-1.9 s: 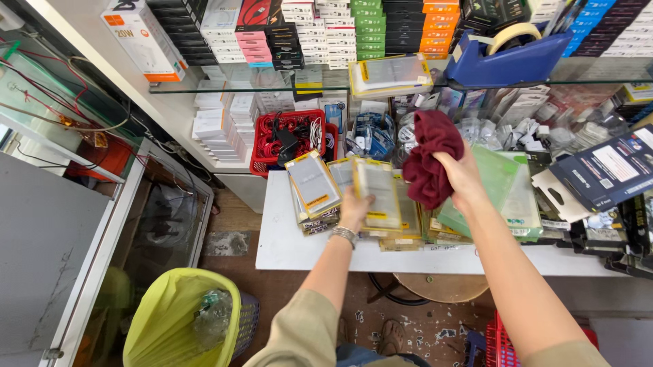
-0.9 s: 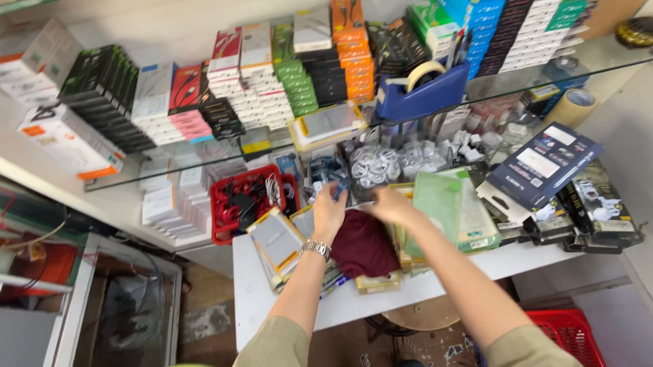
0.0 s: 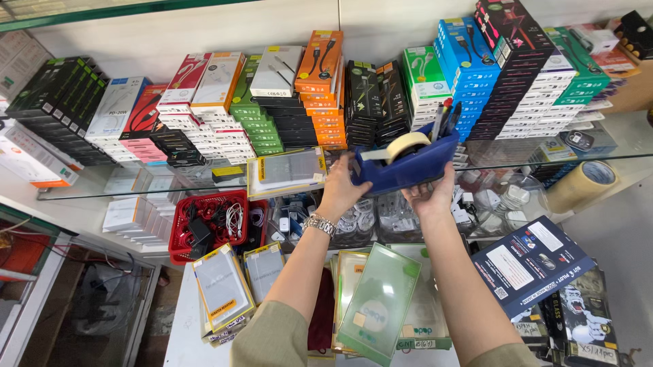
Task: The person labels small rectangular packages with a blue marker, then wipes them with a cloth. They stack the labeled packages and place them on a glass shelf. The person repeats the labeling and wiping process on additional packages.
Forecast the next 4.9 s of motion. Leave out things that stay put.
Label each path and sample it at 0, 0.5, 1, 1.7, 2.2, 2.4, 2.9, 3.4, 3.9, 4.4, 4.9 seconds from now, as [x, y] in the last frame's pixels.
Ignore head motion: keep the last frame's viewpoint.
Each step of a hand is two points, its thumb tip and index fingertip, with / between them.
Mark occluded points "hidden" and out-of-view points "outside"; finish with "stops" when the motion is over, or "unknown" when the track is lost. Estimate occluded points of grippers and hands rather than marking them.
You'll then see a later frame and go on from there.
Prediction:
maroon cloth: [322, 311] [322, 311] [322, 311] [322, 311] [322, 311] [322, 311] [293, 308] [322, 295] [278, 303] [316, 313] [302, 330]
blue tape dispenser: [405, 161] [393, 185] [237, 288] outside [182, 356] [187, 350] outside stops
yellow-edged clear package: [309, 342] [309, 342] [309, 342] [309, 342] [309, 342] [309, 342] [309, 342] [327, 313] [280, 306] [175, 310] [97, 366]
left hand: [369, 185]/[351, 156] [376, 222]/[349, 195] [245, 322]/[212, 302] outside outside outside [203, 363]/[182, 349] [320, 322]/[311, 326] [276, 315]/[280, 307] [188, 321]/[195, 307] outside/[133, 349]
right hand: [450, 161]/[427, 163] [434, 176]/[407, 168] [301, 247]/[280, 244] [192, 324]/[187, 328] [218, 354]/[228, 353] [234, 355]/[241, 352] [282, 337]/[279, 296] [323, 299]/[335, 279] [290, 319]/[299, 298] [272, 320]/[280, 305] [208, 361]/[221, 365]

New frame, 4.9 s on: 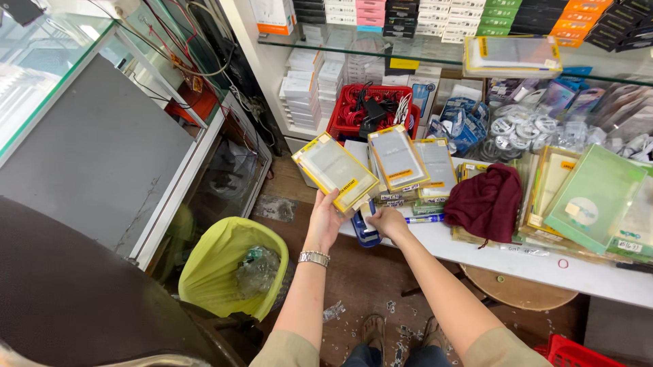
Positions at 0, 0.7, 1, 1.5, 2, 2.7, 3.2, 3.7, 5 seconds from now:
yellow-edged clear package: [336, 172] [342, 179] [341, 180] [357, 172] [409, 170] [438, 173] [439, 172] [441, 164] [434, 160]
piece of masking tape: hidden [372, 225] [371, 232] [406, 203] [423, 197] [456, 184] [465, 165] [492, 149] [444, 195]
left hand: [336, 190]/[335, 179] [345, 197]/[342, 186] [344, 199]/[342, 189] [351, 187]/[355, 180] [397, 175]/[404, 175] [410, 180]/[416, 174] [413, 180]/[417, 166] [417, 183]/[420, 165] [410, 167]/[417, 160]
right hand: [368, 218]/[375, 225] [375, 232]/[378, 239] [375, 235]/[374, 242] [410, 208]/[412, 211] [422, 208]/[430, 204] [459, 181]/[465, 182] [472, 165]/[473, 170] [496, 154]/[492, 156] [432, 195]/[460, 158]

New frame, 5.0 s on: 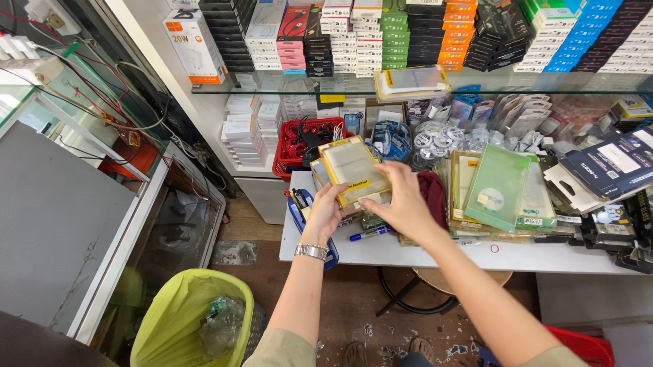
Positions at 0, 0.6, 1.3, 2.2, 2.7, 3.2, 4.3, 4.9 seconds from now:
yellow-edged clear package: [354, 172] [355, 174] [329, 173] [379, 155] [381, 152] [369, 142] [386, 158] [391, 149]
blue marker: [369, 233] [369, 233] [364, 236] [426, 196] [429, 197] [405, 194] [414, 213] [454, 177]
blue marker cap: [355, 238] [355, 238] [356, 239] [400, 189] [402, 189] [384, 182] hidden [384, 197]
piece of masking tape: [369, 201] [369, 196] [346, 193] [398, 159] [401, 156] [388, 150] [405, 171] [407, 170]
left hand: [343, 184]/[349, 178] [345, 183]/[352, 177] [321, 187]/[328, 183] [372, 160]/[381, 159] [372, 159]/[381, 161] [361, 147]/[368, 148] [376, 161]/[382, 168] [379, 157]/[388, 161]
right hand: [360, 203]/[376, 168] [382, 183]/[386, 165] [373, 237]/[366, 230] [416, 184]/[415, 184] [414, 180]/[418, 190] [413, 187]/[399, 187] [395, 205]/[399, 198] [424, 171]/[426, 168]

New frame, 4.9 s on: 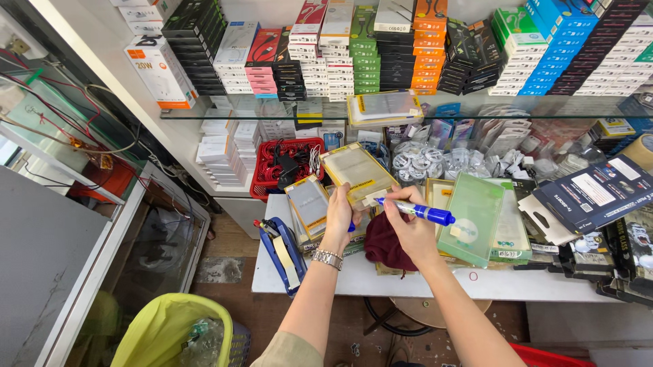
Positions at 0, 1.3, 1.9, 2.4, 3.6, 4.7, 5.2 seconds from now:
blue marker: [416, 210] [410, 216] [410, 216] [411, 215] [420, 212] [430, 208] [423, 211]

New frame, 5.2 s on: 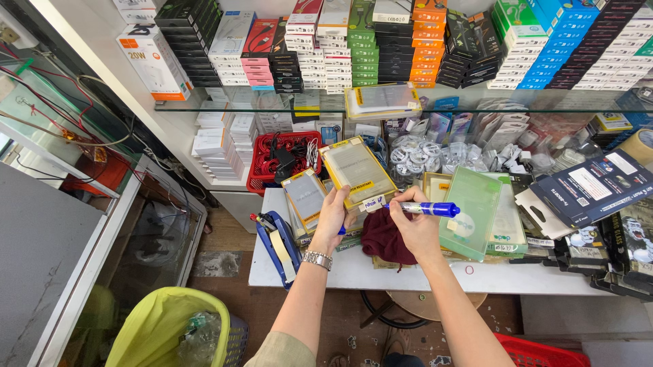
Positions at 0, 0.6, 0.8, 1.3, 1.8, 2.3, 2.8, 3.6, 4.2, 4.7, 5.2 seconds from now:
maroon cloth: [386, 236] [386, 236] [386, 236] [386, 236] [386, 236] [386, 236] [391, 230] [369, 220] [420, 168] [511, 200] [501, 204]
yellow-edged clear package: [357, 171] [357, 173] [356, 172] [335, 180] [327, 173] [311, 197] stops
blue marker: [422, 208] [422, 207] [420, 208] [401, 189] [365, 166] [338, 197] [404, 200] [386, 217] [449, 176] [520, 193] [417, 212]
blue marker cap: [342, 230] [341, 231] [341, 230] [317, 236] [280, 237] [292, 258] [358, 251] hidden hidden [398, 218] [383, 233]
piece of masking tape: [373, 203] [373, 203] [373, 203] [348, 208] [337, 201] [323, 227] stops
left hand: [345, 186]/[354, 186] [344, 186]/[354, 186] [344, 186]/[352, 186] [319, 192]/[328, 193] [277, 192]/[293, 196] [285, 223]/[297, 225] [373, 221]/[365, 222] [361, 204]/[362, 203] [414, 169]/[411, 164] [415, 190]/[413, 192] [384, 233]/[369, 239]
right hand: [390, 202]/[396, 203] [391, 201]/[396, 201] [388, 204]/[393, 204] [383, 181]/[383, 176] [344, 172]/[348, 159] [326, 199]/[333, 187] [388, 192]/[391, 188] [370, 216]/[382, 197] [423, 189]/[448, 158] [501, 190]/[530, 176] [405, 206]/[411, 195]

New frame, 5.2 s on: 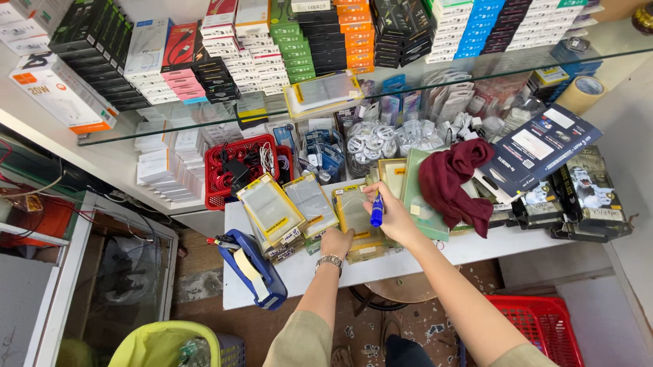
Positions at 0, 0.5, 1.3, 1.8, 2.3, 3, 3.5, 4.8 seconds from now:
yellow-edged clear package: [358, 216] [360, 216] [280, 210] [262, 222] [294, 207] [360, 217] [351, 224] [351, 224]
blue marker: [377, 209] [388, 193] [329, 200] [313, 211] [343, 198] [389, 188] [359, 202] [309, 276]
blue marker cap: [350, 232] [340, 247] [252, 274] [236, 287] [265, 267] [347, 255] [311, 225] [314, 259]
left hand: [354, 230]/[340, 238] [353, 224]/[348, 231] [264, 228]/[269, 235] [247, 241]/[250, 248] [279, 224]/[281, 230] [357, 227]/[352, 226] [295, 204]/[307, 202] [260, 247]/[273, 247]
right hand: [363, 205]/[368, 192] [370, 188]/[375, 180] [307, 206]/[314, 189] [291, 216]/[299, 199] [321, 201]/[330, 186] [375, 186]/[377, 175] [337, 206]/[339, 206] [298, 271]/[305, 282]

